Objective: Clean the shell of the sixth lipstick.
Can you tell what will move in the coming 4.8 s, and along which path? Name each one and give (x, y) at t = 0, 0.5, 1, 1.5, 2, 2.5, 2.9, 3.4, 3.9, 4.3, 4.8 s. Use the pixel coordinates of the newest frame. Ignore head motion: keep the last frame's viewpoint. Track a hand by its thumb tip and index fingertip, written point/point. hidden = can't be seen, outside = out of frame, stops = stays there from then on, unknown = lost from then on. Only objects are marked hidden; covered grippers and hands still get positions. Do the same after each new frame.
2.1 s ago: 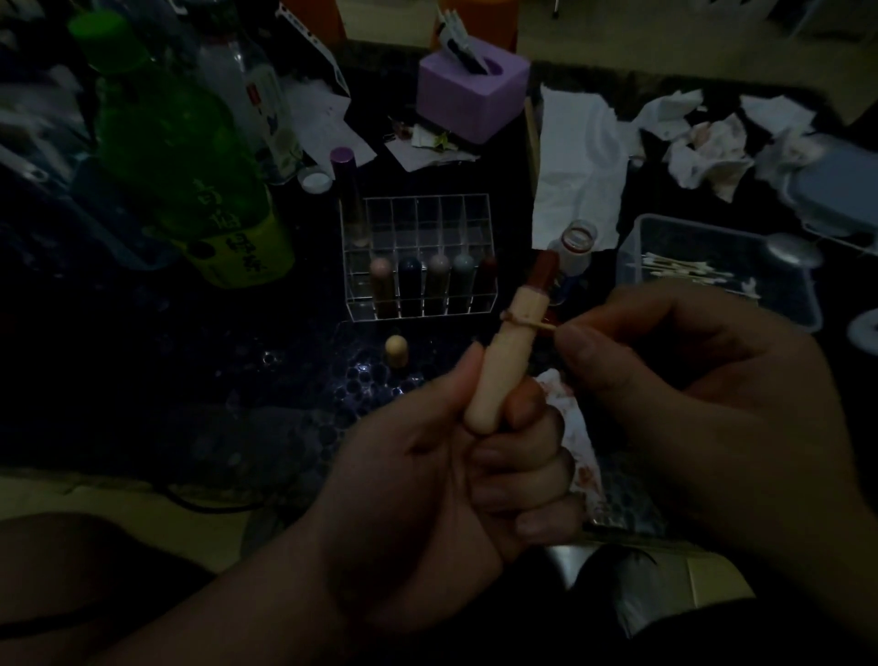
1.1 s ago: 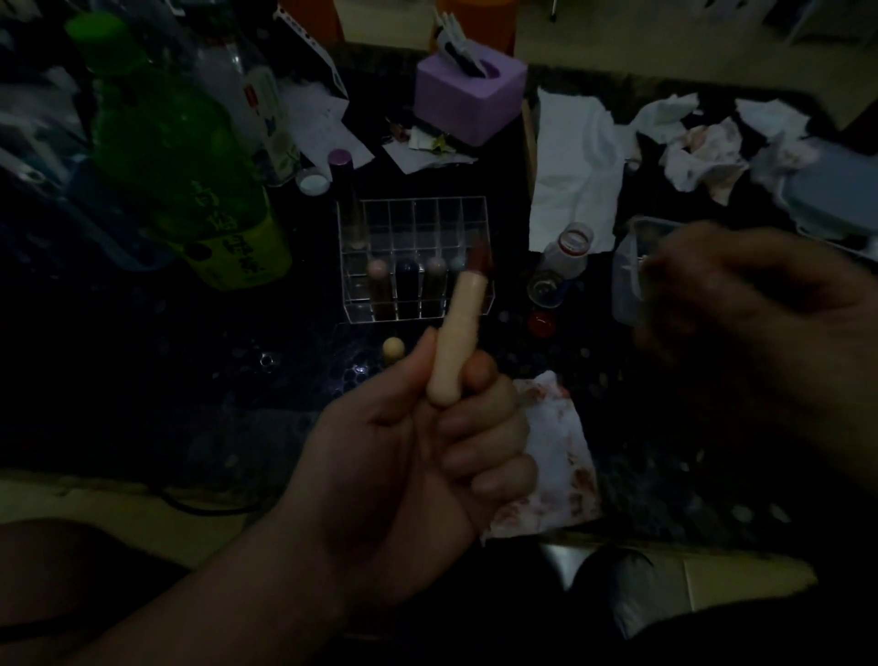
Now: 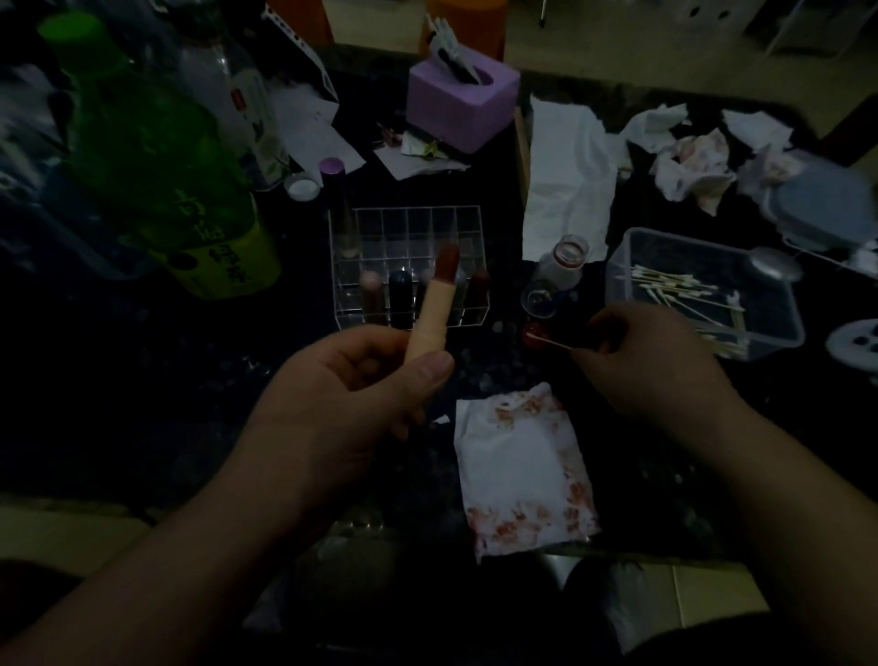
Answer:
beige lipstick: (434, 316) (459, 368) (483, 364) (516, 392) (538, 405) (570, 404) (592, 407) (584, 404) (581, 403) (585, 410) (585, 412)
lipstick-stained white wipe: (523, 470) (518, 504) (557, 570) hidden hidden hidden hidden hidden hidden hidden hidden
left hand: (444, 366)/(445, 354) (459, 408)/(476, 402) (479, 421)/(503, 402) (521, 450)/(519, 417) (529, 473)/(520, 434) (529, 452)/(550, 444) (552, 422)/(570, 456) (547, 455)/(546, 415) (547, 462)/(543, 397) (552, 463)/(538, 413) (559, 439)/(553, 405)
right hand: (575, 344)/(580, 336) (490, 420)/(486, 414) (531, 453)/(496, 427) (527, 421)/(504, 412) (562, 473)/(518, 420) (564, 436)/(557, 418) (570, 439)/(579, 408) (593, 430)/(588, 407) (562, 443)/(597, 403) (575, 446)/(594, 407) (597, 445)/(611, 396)

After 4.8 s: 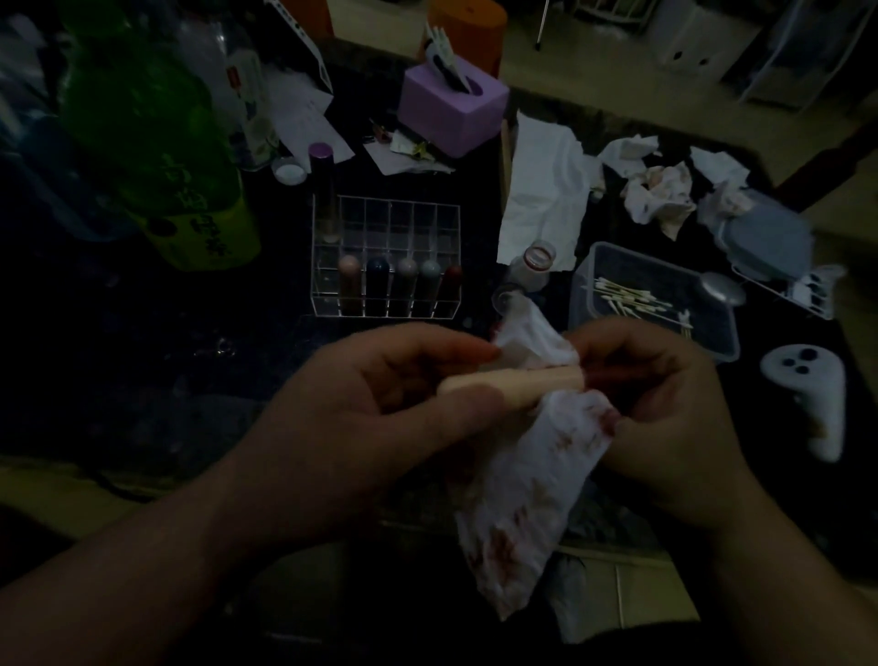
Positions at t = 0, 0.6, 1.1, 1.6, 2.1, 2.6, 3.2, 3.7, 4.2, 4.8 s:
beige lipstick: (530, 383) (522, 390) (516, 396) (506, 398) (492, 369) (475, 340) (420, 324) (412, 329) stops
lipstick-stained white wipe: (531, 460) (532, 455) (522, 454) (514, 451) (537, 441) (559, 418) (547, 432) (541, 436) (541, 437) (533, 440)
left hand: (504, 405)/(503, 378) (491, 424)/(492, 368) (504, 428)/(480, 390) (521, 441)/(507, 407) (506, 436)/(489, 400) (486, 391)/(477, 363) (433, 346)/(432, 324) (425, 349)/(417, 330) (426, 355)/(419, 329) (374, 338)/(365, 317)
right hand: (538, 415)/(551, 368) (550, 418)/(562, 372) (538, 422)/(544, 375) (528, 415)/(542, 388) (503, 394)/(467, 364) (550, 386)/(509, 360) (548, 405)/(521, 388) (539, 404)/(513, 393) (541, 405)/(516, 397) (528, 414)/(509, 392)

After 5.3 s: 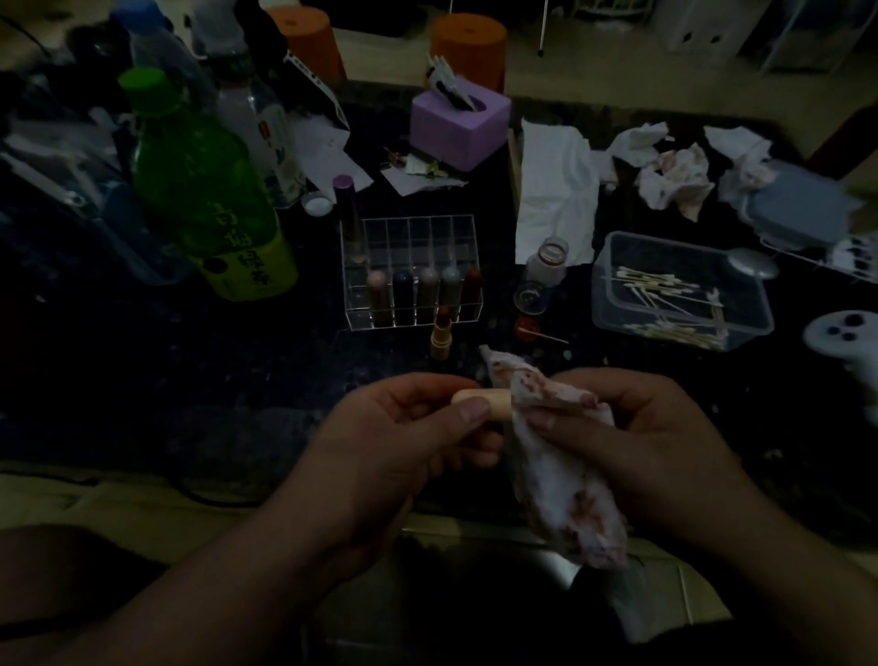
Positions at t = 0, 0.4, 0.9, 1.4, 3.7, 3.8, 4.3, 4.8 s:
beige lipstick cap: (483, 404) (473, 385) (487, 402) (481, 397) (453, 365) (441, 387) (360, 350) (351, 346)
lipstick-stained white wipe: (560, 460) (526, 445) (532, 448) (517, 450) (514, 426) (503, 437) (505, 425) (479, 430)
left hand: (481, 419)/(488, 402) (477, 395)/(481, 386) (493, 434)/(500, 386) (488, 372)/(474, 431) (483, 382)/(498, 384) (463, 404)/(466, 407) (361, 346)/(368, 338) (382, 365)/(387, 341)
right hand: (523, 419)/(519, 411) (510, 434)/(492, 414) (514, 405)/(494, 410) (492, 410)/(502, 460) (527, 413)/(477, 394) (514, 419)/(488, 404) (534, 399)/(565, 369) (433, 358)/(439, 324)

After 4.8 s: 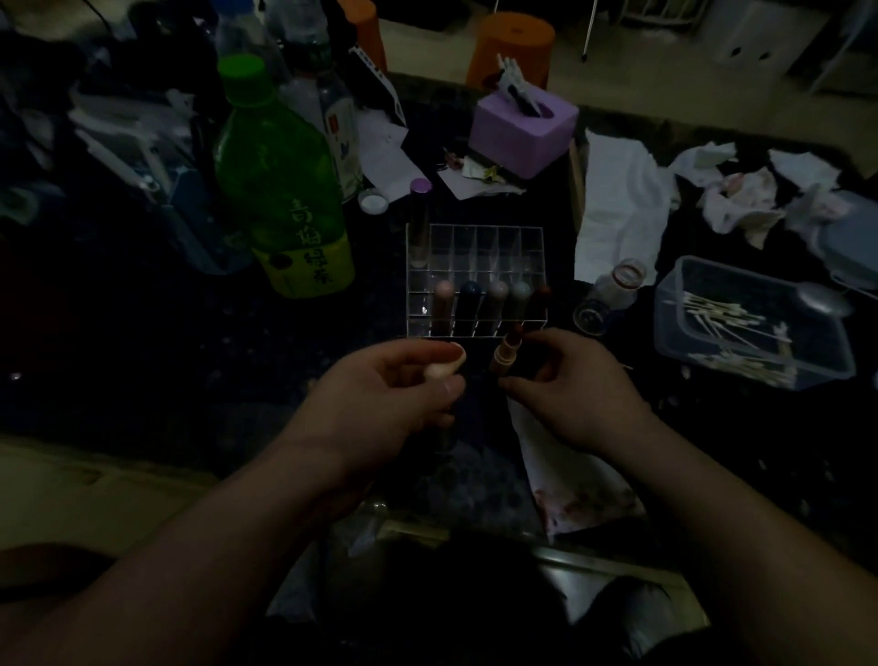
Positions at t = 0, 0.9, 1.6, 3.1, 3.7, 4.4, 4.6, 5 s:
beige lipstick: (506, 354) (537, 351) (558, 381) (553, 373) (574, 360) (545, 380) (532, 389) (472, 321)
beige lipstick cap: (443, 365) (514, 336) (573, 344) (561, 329) (518, 331) (524, 354) (499, 353) (454, 351)
left hand: (458, 382)/(464, 358) (525, 368)/(530, 340) (563, 373)/(562, 373) (558, 347)/(567, 344) (500, 309)/(523, 318) (531, 339)/(551, 340) (528, 356)/(548, 351) (390, 275)/(407, 328)
right hand: (498, 375)/(506, 340) (524, 401)/(493, 392) (527, 426)/(532, 405) (541, 413)/(536, 397) (588, 373)/(580, 387) (552, 400)/(539, 407) (521, 404)/(514, 394) (463, 313)/(462, 286)

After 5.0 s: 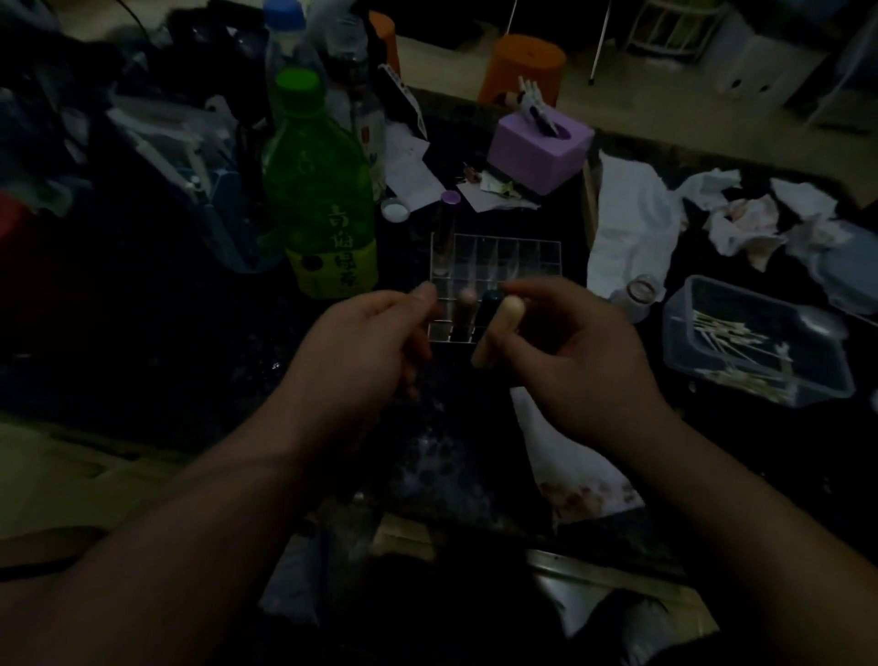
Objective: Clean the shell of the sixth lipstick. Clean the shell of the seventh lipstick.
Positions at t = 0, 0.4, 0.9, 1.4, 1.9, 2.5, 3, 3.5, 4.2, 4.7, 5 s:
beige lipstick: (502, 325) (451, 267) (447, 289) (443, 303) stops
beige lipstick cap: (486, 353) (470, 343) (454, 332) (440, 323) stops
rose-gold lipstick: (444, 253) (444, 253) (444, 253) (444, 253) (446, 244) (532, 414) (553, 405) (581, 383) (590, 378) (598, 381) (592, 390)
purple lipstick cap: (449, 210) (449, 210) (449, 210) (449, 210) (451, 206) (535, 327) (538, 333) (499, 314) (514, 352) (531, 352) (478, 361)
left hand: (428, 279)/(438, 330) (430, 273)/(448, 307) (347, 238)/(368, 266) (371, 237)/(387, 267) (396, 252)/(412, 286) (544, 340)/(546, 322) (550, 325)/(551, 345) (508, 293)/(490, 296) (530, 386)/(514, 340) (546, 375)/(545, 363) (506, 367)/(499, 356)
right hand: (493, 318)/(494, 292) (443, 277)/(445, 245) (440, 301)/(439, 264) (437, 259)/(455, 254) (428, 227)/(450, 202) (523, 377)/(497, 348) (548, 407)/(555, 442) (592, 411)/(582, 423) (600, 410)/(577, 411) (600, 409)/(590, 411) (592, 415)/(589, 421)

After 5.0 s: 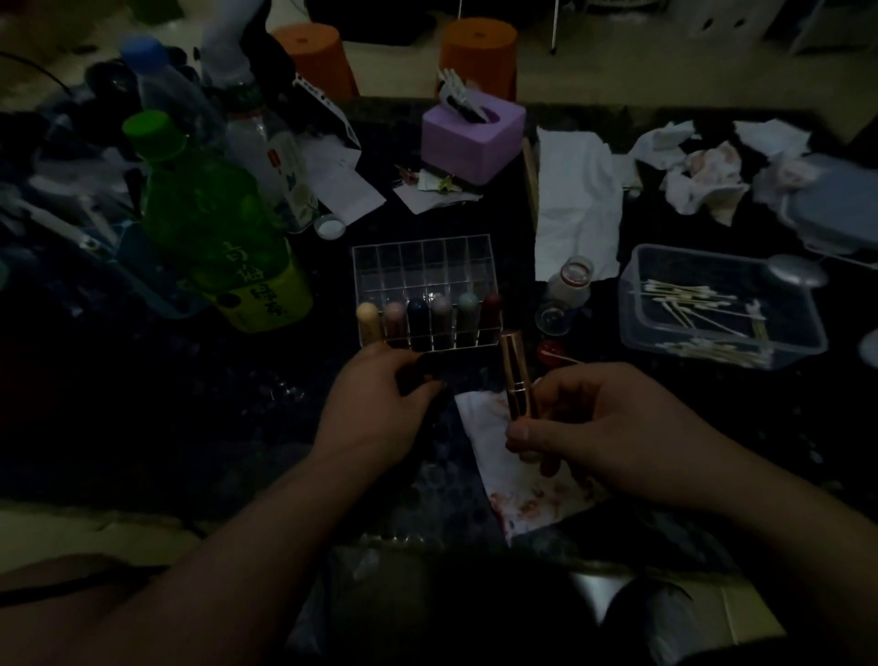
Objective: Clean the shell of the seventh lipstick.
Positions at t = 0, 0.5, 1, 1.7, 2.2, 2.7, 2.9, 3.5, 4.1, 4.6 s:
lipstick-stained white wipe: (524, 467) (524, 467) (524, 467) (524, 467) (524, 467) (524, 467) (524, 467) (524, 467) (512, 489) (556, 546)
rose-gold lipstick: (519, 393) (517, 401) (489, 440) (490, 442) (479, 424) (466, 428) (473, 429) (392, 331) (406, 389) (502, 412)
left hand: (442, 377)/(436, 366) (437, 386)/(412, 365) (492, 424)/(488, 383) (498, 404)/(501, 400) (479, 378)/(487, 394) (476, 379)/(481, 393) (484, 382)/(486, 387) (418, 367)/(426, 377) (431, 434)/(423, 450) (513, 483)/(514, 474)
right hand: (510, 424)/(512, 430) (511, 433)/(512, 434) (487, 479)/(500, 477) (488, 484)/(494, 507) (493, 482)/(497, 504) (483, 475)/(490, 512) (474, 501)/(484, 499) (510, 407)/(512, 400) (474, 425)/(480, 421) (517, 474)/(508, 463)

